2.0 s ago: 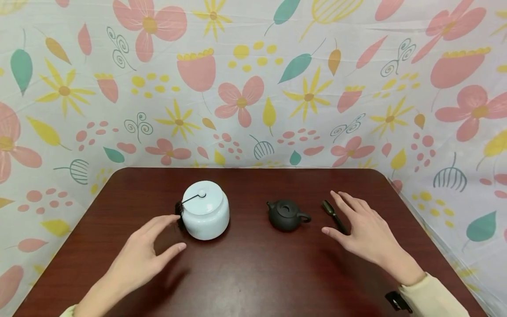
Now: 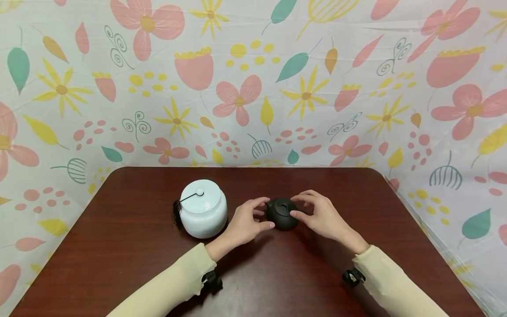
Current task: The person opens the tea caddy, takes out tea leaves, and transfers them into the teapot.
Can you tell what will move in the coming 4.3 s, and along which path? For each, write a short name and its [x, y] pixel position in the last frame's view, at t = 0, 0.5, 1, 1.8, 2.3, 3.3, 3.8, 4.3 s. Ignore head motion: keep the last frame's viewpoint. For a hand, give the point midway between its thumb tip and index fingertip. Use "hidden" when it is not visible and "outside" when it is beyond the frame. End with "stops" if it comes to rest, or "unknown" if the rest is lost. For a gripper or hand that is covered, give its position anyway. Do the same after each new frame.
small dark teapot lid: [284, 207] [284, 207] [284, 207] [284, 208] [283, 207] [283, 208] [290, 206] [315, 222]
right hand: [299, 207] [295, 205] [292, 207] [291, 207] [289, 206] [290, 207] [298, 203] [323, 221]

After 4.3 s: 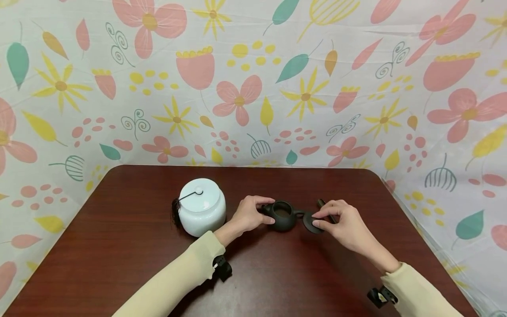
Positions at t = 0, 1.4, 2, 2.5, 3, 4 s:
small dark teapot lid: [314, 222] [318, 241] [318, 241] [315, 238] stops
left hand: [284, 212] [284, 211] [283, 212] [275, 215] [265, 232] [210, 218]
right hand: [321, 221] [324, 239] [324, 237] [306, 223] [281, 215] [239, 210]

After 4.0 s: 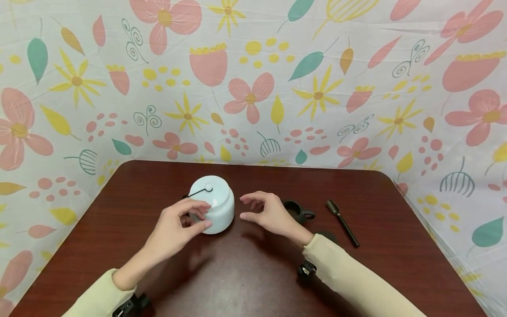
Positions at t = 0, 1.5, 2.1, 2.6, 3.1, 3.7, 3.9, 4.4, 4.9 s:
white tea caddy lid with tassel: [209, 191] [209, 190] [209, 191] [207, 188] [194, 182] [176, 186] [168, 189] [156, 200] [155, 205]
left hand: [219, 216] [219, 188] [219, 189] [215, 185] [199, 178] [180, 180] [173, 184] [162, 195] [161, 199]
right hand: [248, 209] [235, 199] stops

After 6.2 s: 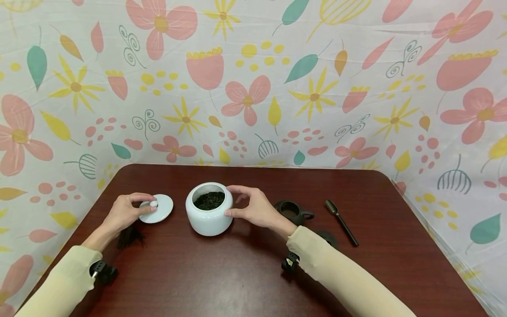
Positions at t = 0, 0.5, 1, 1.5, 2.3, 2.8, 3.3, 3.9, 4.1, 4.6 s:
left hand: [165, 205] [165, 199] [173, 199] [192, 199] [201, 202] stops
right hand: [233, 201] [238, 200] [260, 198] [291, 198] [335, 212] [352, 223] [355, 229] [358, 231] [359, 230] [364, 222]

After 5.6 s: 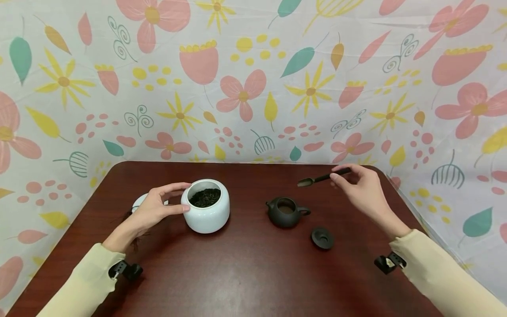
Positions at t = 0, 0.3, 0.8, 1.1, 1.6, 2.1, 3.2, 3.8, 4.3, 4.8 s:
dark long-handled tea scoop: [324, 177] [304, 170] [270, 164] [248, 165] [222, 175] [215, 181] [214, 184] [212, 186] [212, 187] [216, 184]
right hand: [340, 175] [319, 167] [285, 160] [262, 161] [234, 170] [222, 176] [219, 181] [219, 182] [222, 181] [231, 176]

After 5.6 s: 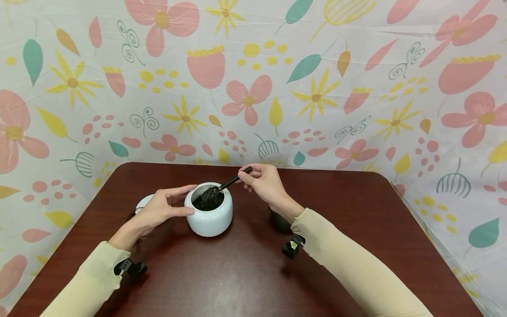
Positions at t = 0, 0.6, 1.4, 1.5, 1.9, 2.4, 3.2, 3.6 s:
dark long-handled tea scoop: [227, 183] [256, 177] [305, 188] [308, 190] [312, 198] stops
scoopful of dark green tea leaves: [210, 193] [237, 185] [285, 194] [288, 197] [292, 204] [293, 208] [289, 213] [289, 213]
right hand: [247, 174] [276, 169] [324, 181] [328, 184] [334, 191] [333, 193] [327, 192] [325, 194]

